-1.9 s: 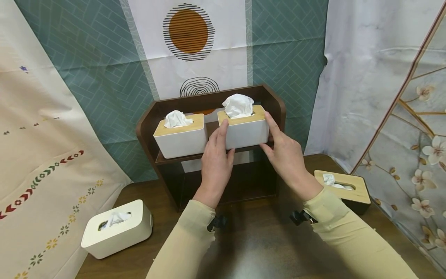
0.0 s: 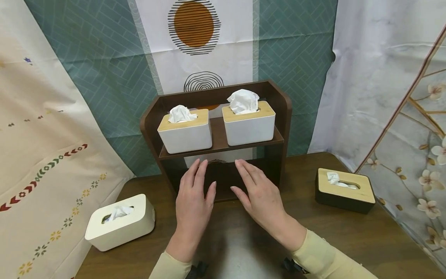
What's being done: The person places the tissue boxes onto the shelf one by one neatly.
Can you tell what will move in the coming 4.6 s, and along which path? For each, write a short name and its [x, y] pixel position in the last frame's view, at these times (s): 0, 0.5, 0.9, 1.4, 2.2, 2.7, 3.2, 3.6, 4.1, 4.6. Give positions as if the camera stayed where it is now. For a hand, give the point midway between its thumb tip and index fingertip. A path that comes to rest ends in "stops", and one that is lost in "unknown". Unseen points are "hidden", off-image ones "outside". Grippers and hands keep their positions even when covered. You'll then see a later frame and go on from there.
left hand: [208, 172] [187, 180] [170, 189] [150, 194] [117, 208] [100, 213] [93, 218] [94, 221] [96, 222] [98, 221]
right hand: [232, 177] [213, 185] [199, 190] [185, 196] [163, 205] [150, 211] [143, 217] [136, 222] [135, 227] [135, 230]

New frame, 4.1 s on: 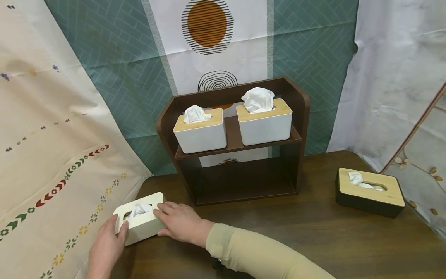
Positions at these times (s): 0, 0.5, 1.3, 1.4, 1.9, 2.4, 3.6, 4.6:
cream rounded tissue box: [141, 219] [139, 219] [143, 222] [143, 223] [146, 226] [150, 228] [172, 228] [200, 223]
left hand: [118, 218] [120, 217] [123, 220] [124, 221] [127, 224] [131, 226] [155, 224] [183, 220]
right hand: [153, 224] [153, 227] [158, 232] [159, 233] [162, 236] [167, 239] [191, 241] [219, 237]

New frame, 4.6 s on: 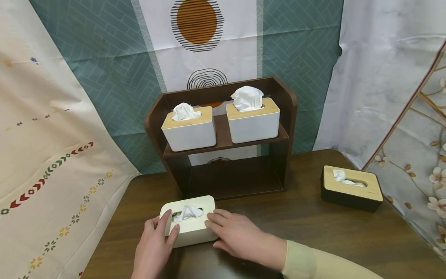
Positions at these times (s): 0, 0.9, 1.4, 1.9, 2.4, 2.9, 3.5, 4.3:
cream rounded tissue box: [189, 221] [209, 216] [210, 216] [210, 216] [210, 216] [214, 201] [215, 186] [214, 181]
left hand: [171, 219] [192, 217] [192, 222] [191, 223] [192, 222] [197, 209] [199, 193] [198, 187]
right hand: [208, 235] [230, 230] [231, 223] [230, 222] [229, 220] [233, 208] [232, 191] [228, 184]

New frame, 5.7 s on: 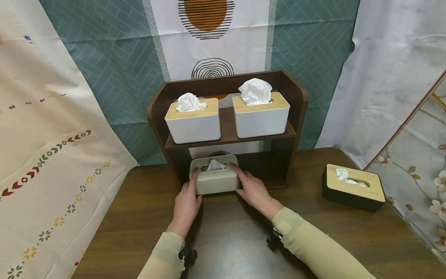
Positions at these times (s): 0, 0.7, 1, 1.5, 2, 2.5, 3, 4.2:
left hand: [196, 183] [195, 181] [194, 181] [194, 181] [194, 181] [194, 181] [193, 186] [239, 192]
right hand: [231, 178] [229, 177] [229, 177] [229, 177] [228, 178] [229, 178] [243, 180] [294, 192]

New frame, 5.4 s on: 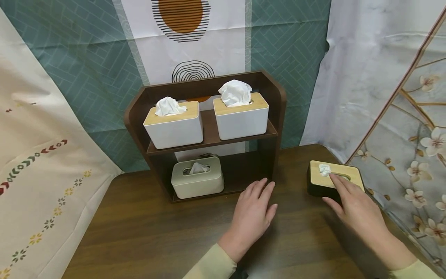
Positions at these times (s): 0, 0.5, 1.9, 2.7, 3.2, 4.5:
black tissue box with wooden lid: [335, 181] [335, 181] [335, 180] [335, 180] [334, 180] [327, 190]
left hand: [273, 194] [291, 194] [314, 185] [316, 188] [315, 189] [307, 200]
right hand: [326, 187] [339, 187] [348, 188] [344, 190] [343, 191] [337, 202]

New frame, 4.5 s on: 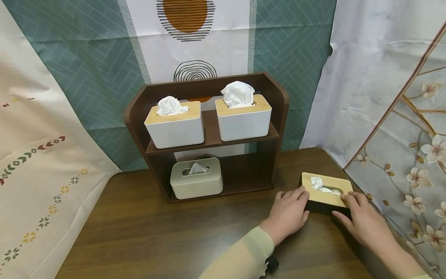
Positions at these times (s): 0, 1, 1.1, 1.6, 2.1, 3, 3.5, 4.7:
black tissue box with wooden lid: [327, 194] [315, 203] [314, 203] [314, 204] [314, 204] [312, 206] [303, 209] [277, 211]
left hand: [307, 204] [298, 214] [297, 216] [296, 212] [295, 209] [292, 211] [284, 216] [258, 219]
right hand: [337, 206] [327, 216] [326, 216] [330, 213] [331, 213] [328, 214] [320, 217] [293, 216]

